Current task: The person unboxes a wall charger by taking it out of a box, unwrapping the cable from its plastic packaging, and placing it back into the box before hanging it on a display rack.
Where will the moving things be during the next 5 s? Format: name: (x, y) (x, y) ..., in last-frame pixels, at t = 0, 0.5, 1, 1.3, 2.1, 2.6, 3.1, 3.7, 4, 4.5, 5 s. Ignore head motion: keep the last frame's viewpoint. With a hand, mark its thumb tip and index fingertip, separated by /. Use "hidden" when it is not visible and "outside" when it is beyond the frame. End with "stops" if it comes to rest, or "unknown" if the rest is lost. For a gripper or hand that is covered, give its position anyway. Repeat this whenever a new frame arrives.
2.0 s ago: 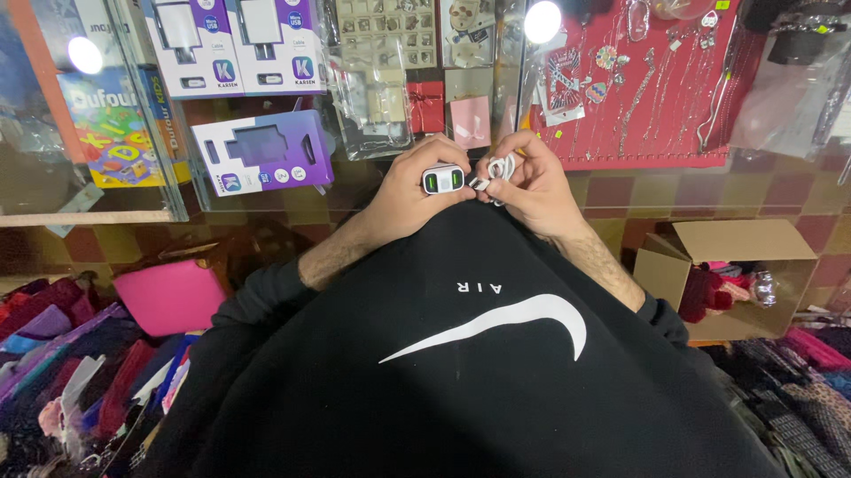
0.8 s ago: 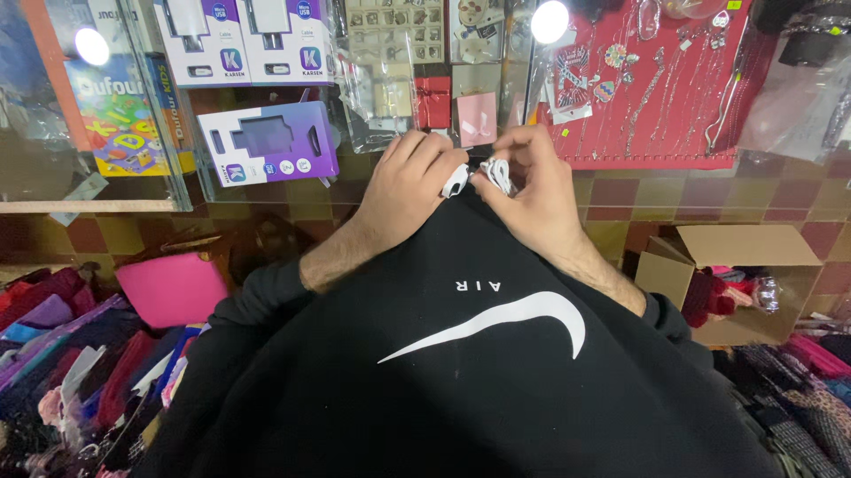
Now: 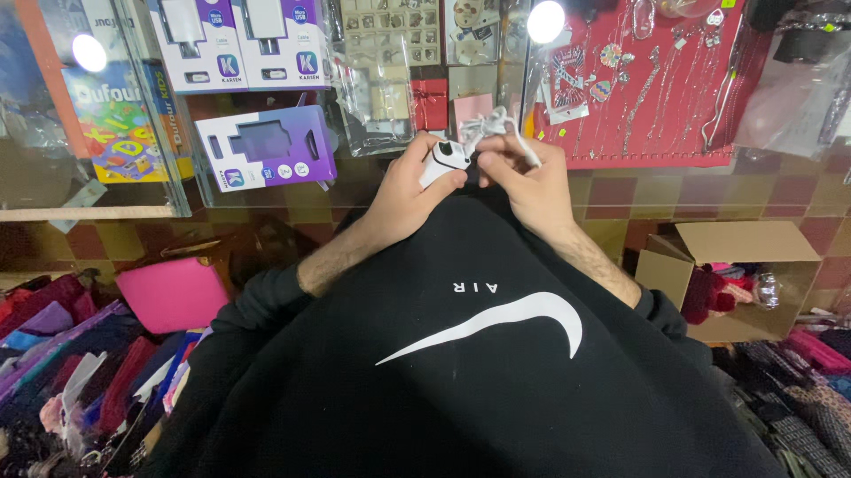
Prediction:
white wall charger: (443, 162) (446, 171) (439, 166) (440, 180) (439, 189) (424, 189) (438, 188) (441, 191) (448, 195) (436, 183) (423, 149)
coiled white USB cable: (492, 130) (485, 137) (488, 140) (496, 176) (500, 193) (552, 164) (508, 186) (501, 178) (511, 180) (537, 159) (494, 183)
left hand: (465, 172)/(452, 160) (466, 181)/(450, 164) (460, 173)/(451, 157) (466, 192)/(456, 168) (458, 199)/(450, 176) (446, 197)/(437, 181) (451, 201)/(460, 171) (457, 201)/(460, 171) (463, 197)/(466, 168) (456, 194)/(458, 165) (416, 158)/(416, 110)
right hand: (481, 158)/(481, 146) (474, 154)/(479, 149) (513, 166)/(497, 133) (473, 252)/(471, 154) (465, 184)/(467, 181) (504, 156)/(509, 157) (465, 187)/(478, 180) (457, 184)/(467, 175) (468, 193)/(477, 169) (485, 165)/(492, 161) (450, 174)/(448, 148)

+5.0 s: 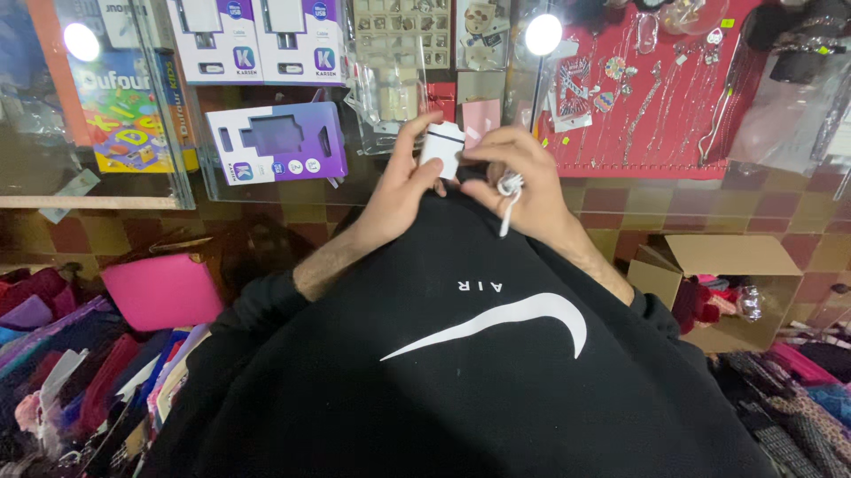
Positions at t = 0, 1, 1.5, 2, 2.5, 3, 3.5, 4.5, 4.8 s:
white wall charger: (441, 150) (452, 129) (448, 124) (446, 114) (446, 108) (446, 108) (452, 114) (444, 123) (446, 121)
coiled white USB cable: (511, 186) (484, 171) (471, 161) (471, 159) (475, 150) (478, 137) (452, 163) (464, 162) (465, 156)
left hand: (433, 159)/(434, 112) (444, 181)/(438, 181) (445, 184)/(446, 176) (442, 182)/(449, 135) (448, 160)/(455, 138) (443, 167)/(452, 162) (430, 156)/(437, 152) (439, 175)/(424, 110) (434, 177)/(424, 111)
right hand: (467, 176)/(466, 150) (460, 154)/(452, 133) (473, 153)/(460, 136) (467, 154)/(454, 127) (472, 166)/(476, 126) (470, 138)/(478, 123) (473, 148)/(475, 138) (463, 174)/(471, 134) (463, 172)/(474, 133)

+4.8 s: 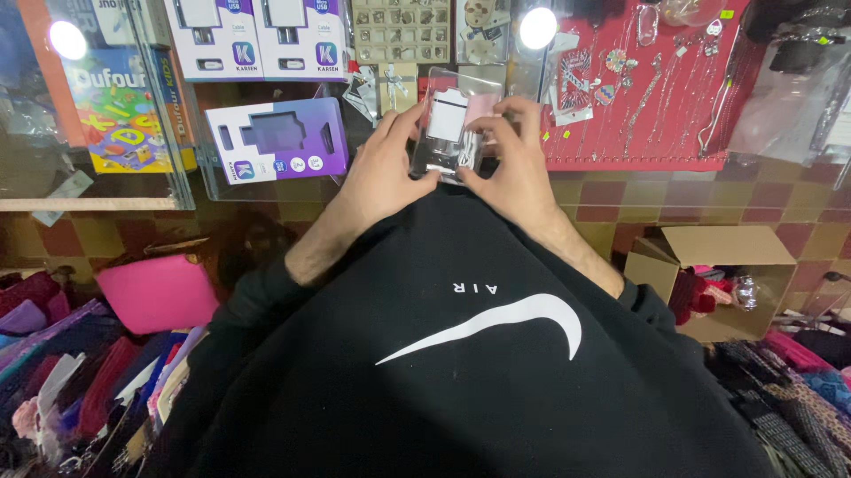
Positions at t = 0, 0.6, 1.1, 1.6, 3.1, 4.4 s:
white wall charger: (447, 117) (441, 128) (444, 116) (465, 106) (428, 94) (403, 118)
coiled white USB cable: (465, 151) (449, 171) (439, 161) (432, 151) (426, 150) (412, 168)
clear plastic tray: (457, 122) (446, 141) (444, 130) (454, 121) (442, 106) (420, 122)
purple and white charger box: (277, 141) (277, 141) (277, 141) (328, 148) (379, 146) (376, 159)
left hand: (434, 174)/(424, 107) (405, 174)/(401, 116) (328, 179)/(340, 101) (364, 178)/(320, 122) (416, 176)/(366, 129) (413, 177)/(353, 138)
right hand: (464, 168)/(475, 128) (469, 122)/(482, 82) (468, 119)/(490, 94) (479, 130)/(523, 95) (459, 116)/(475, 56) (423, 152)/(439, 93)

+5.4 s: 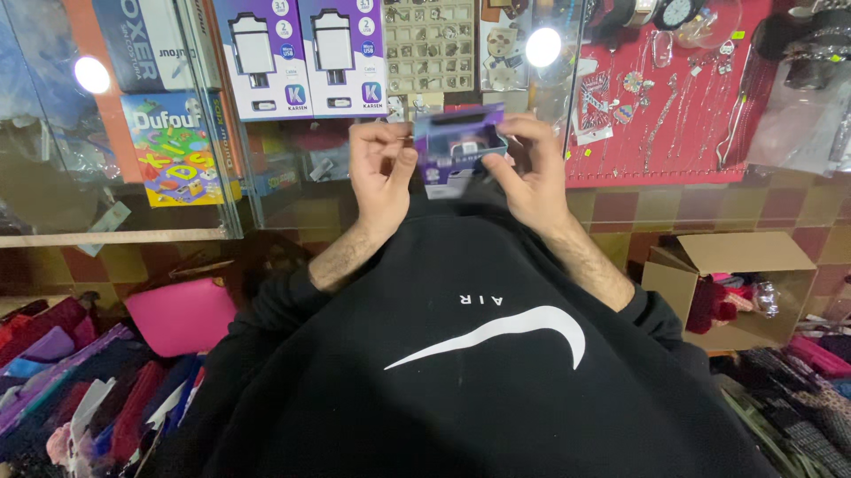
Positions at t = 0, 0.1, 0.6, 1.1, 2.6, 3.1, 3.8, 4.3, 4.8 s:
white wall charger: hidden hidden hidden hidden (469, 234) (423, 302) (346, 404) outside outside
purple and white charger box: (459, 151) (461, 161) (462, 168) (461, 178) (480, 234) (428, 297) (347, 400) outside outside
left hand: (412, 155)/(393, 131) (418, 151)/(406, 139) (439, 136)/(422, 126) (434, 158)/(441, 141) (437, 231)/(429, 215) (386, 307)/(376, 303) (315, 427)/(320, 411) outside outside
right hand: (488, 154)/(507, 125) (486, 152)/(499, 130) (497, 120)/(508, 109) (488, 155)/(487, 137) (471, 186)/(460, 174) (384, 267)/(384, 265) (316, 398)/(302, 391) outside outside

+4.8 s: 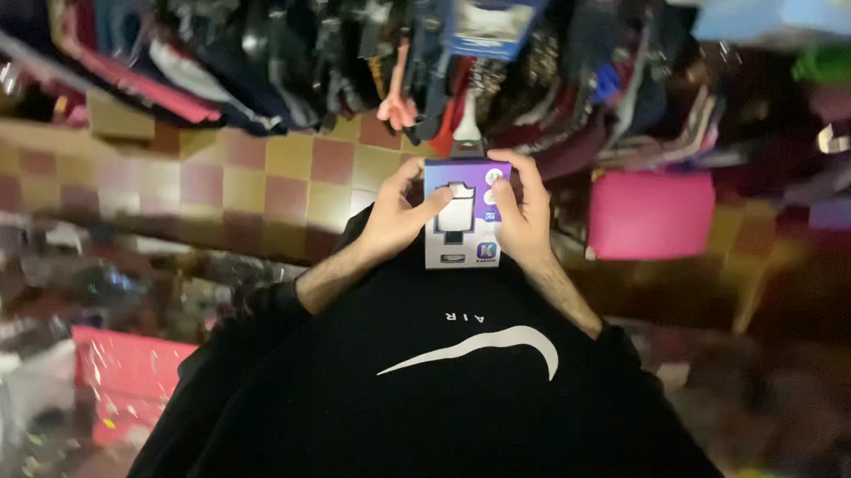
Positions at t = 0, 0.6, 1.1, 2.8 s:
white wall charger: (456, 210) (368, 126) (361, 62) hidden
purple and white charger box: (464, 214) (383, 117) (379, 52) hidden
left hand: (451, 192)/(448, 168) (363, 120)/(358, 104) (321, 62)/(331, 42) (383, 161)/(397, 178)
right hand: (496, 181)/(490, 156) (403, 156)/(410, 110) (398, 104)/(437, 38) (405, 215)/(407, 215)

